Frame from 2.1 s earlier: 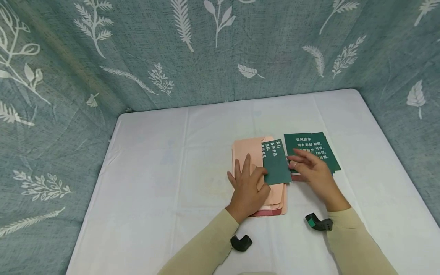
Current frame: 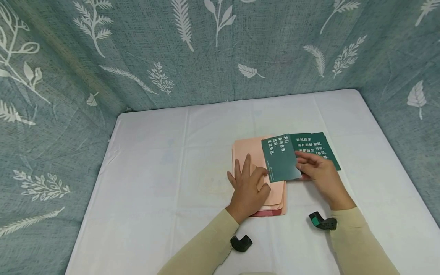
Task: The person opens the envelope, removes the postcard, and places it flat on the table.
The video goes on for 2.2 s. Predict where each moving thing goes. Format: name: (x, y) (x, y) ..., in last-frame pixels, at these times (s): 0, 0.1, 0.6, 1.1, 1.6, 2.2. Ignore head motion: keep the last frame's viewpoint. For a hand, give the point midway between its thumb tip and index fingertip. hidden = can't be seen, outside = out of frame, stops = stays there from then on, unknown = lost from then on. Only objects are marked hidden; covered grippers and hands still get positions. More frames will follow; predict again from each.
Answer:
dark green postcard with white text: (281, 158) (283, 157) (291, 152) (302, 148) (307, 151) hidden
right hand: (286, 157) (287, 157) (295, 154) (306, 151) (311, 152) unknown

